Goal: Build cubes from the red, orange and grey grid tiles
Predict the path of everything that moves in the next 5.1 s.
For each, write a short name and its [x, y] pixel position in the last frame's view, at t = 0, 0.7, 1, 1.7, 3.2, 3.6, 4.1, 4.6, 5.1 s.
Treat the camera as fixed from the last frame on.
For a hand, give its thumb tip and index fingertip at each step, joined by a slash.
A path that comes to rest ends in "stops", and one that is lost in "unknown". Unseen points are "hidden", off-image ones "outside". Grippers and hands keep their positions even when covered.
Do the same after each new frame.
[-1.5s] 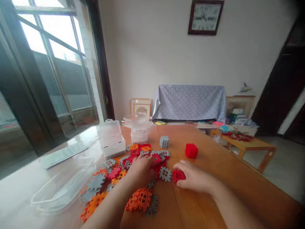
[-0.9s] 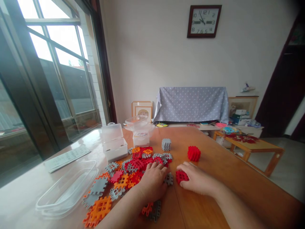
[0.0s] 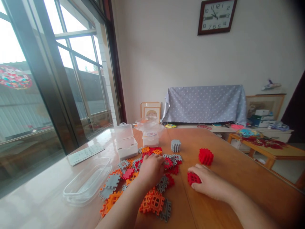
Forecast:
red grid tile: hidden hidden [160, 157] [182, 166] [190, 176] stops
left hand: [162, 166]/[164, 167] [149, 165]/[150, 165] [163, 158]/[163, 159] [178, 160]/[178, 165] [182, 167]/[178, 166] [182, 168]/[178, 166] [181, 167]/[177, 166] [176, 162]/[173, 161] [155, 149]/[154, 150]
right hand: [196, 184]/[189, 174] [194, 184]/[186, 174] [188, 183]/[185, 170] [183, 175]/[180, 159] [194, 183]/[184, 165] [193, 186]/[184, 166] [194, 188]/[184, 166] [193, 187]/[184, 168] [194, 187]/[185, 171]

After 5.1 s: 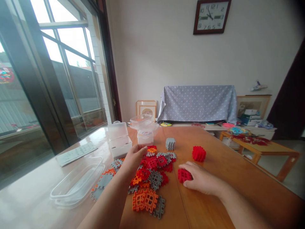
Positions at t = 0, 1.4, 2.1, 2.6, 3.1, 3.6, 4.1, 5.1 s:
red grid tile: hidden [174, 162] [179, 162] [184, 171] [185, 173] [185, 173] [185, 173] hidden
left hand: [149, 148]/[148, 148] [173, 170]/[176, 157] [176, 165]/[170, 157] [163, 158]/[161, 157] [160, 166]/[163, 163] [161, 168]/[159, 165] [156, 158]/[155, 163] [172, 165]/[172, 164]
right hand: [187, 184]/[179, 169] [178, 168]/[175, 155] [184, 169]/[179, 157] [188, 178]/[184, 168] [186, 170]/[184, 161] [185, 165]/[184, 157] [185, 164]/[183, 157] [187, 175]/[183, 165]

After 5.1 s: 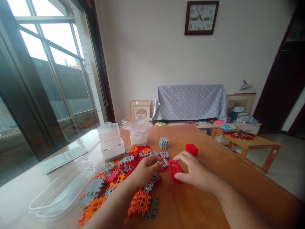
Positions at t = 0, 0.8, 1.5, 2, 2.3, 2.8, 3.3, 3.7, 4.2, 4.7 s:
red grid tile: hidden hidden hidden hidden hidden hidden hidden [151, 155] [170, 163] [171, 162]
left hand: [164, 165]/[165, 164] [155, 168]/[158, 167] [165, 178]/[164, 179] [161, 172]/[159, 173] [165, 177]/[165, 177] [159, 169]/[159, 164] [152, 163]/[151, 161] [149, 161]/[150, 160] [164, 166]/[162, 160] [167, 164]/[163, 163]
right hand: [179, 174]/[175, 164] [179, 167]/[177, 159] [180, 161]/[177, 156] [179, 161]/[176, 156] [178, 161]/[176, 156] [178, 161]/[175, 156] [178, 161]/[175, 156] [178, 161]/[175, 157] [175, 161]/[171, 158] [173, 170]/[169, 154]

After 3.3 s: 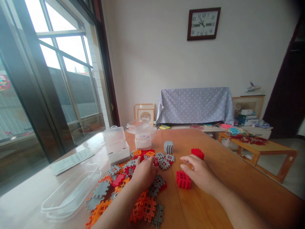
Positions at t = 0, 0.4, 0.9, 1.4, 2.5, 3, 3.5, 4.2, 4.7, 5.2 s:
red grid tile: hidden [156, 159] [176, 168] [176, 167] [183, 175] [183, 175] [183, 175] hidden hidden hidden
red grid tile: hidden hidden hidden hidden [163, 186] [162, 182] [167, 167] [184, 172] [183, 175] [183, 175]
left hand: [157, 168]/[156, 166] [154, 165]/[155, 164] [170, 171]/[167, 165] [173, 169]/[168, 168] [162, 182]/[162, 174] [166, 191]/[165, 180] [165, 162]/[166, 161] [164, 163]/[163, 162] [165, 164]/[163, 164] [176, 174]/[176, 169]
right hand: [184, 166]/[181, 161] [184, 166]/[180, 161] [181, 166]/[177, 163] [179, 175]/[174, 158] [183, 171]/[179, 161] [182, 170]/[178, 161] [176, 179]/[172, 159] [186, 177]/[181, 165] [186, 176]/[182, 163] [190, 170]/[195, 177]

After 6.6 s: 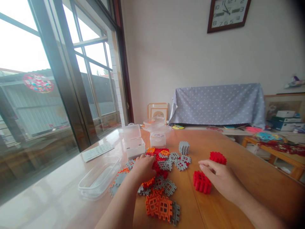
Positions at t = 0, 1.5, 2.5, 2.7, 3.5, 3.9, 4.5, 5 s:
red grid tile: hidden [182, 175] [201, 172] [202, 174] [202, 174] hidden hidden hidden
red grid tile: hidden hidden [169, 173] [169, 173] [170, 162] [185, 163] [202, 166] [202, 174]
left hand: [153, 172]/[154, 167] [182, 165]/[179, 166] [175, 160]/[171, 162] [173, 160]/[170, 162] [172, 164]/[172, 165] [184, 166]/[179, 164] [189, 168]/[184, 165] [187, 171]/[184, 170]
right hand: [202, 167]/[198, 166] [192, 185]/[186, 163] [206, 179]/[202, 168] [207, 181]/[203, 168] [205, 166]/[203, 160] [199, 174]/[194, 158] [206, 175]/[201, 163] [208, 179]/[204, 168]

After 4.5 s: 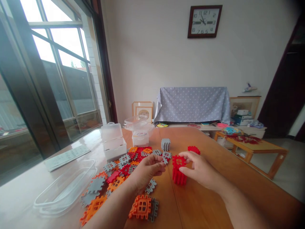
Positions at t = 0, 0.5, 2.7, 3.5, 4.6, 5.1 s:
red grid tile: [179, 162] [179, 168] stops
red grid tile: hidden hidden hidden hidden [146, 161] [165, 163]
right hand: [182, 169]/[178, 158] [183, 173]/[181, 163] [182, 162]/[179, 162] [181, 163]/[177, 161] [181, 163]/[176, 162] [175, 171]/[171, 155]

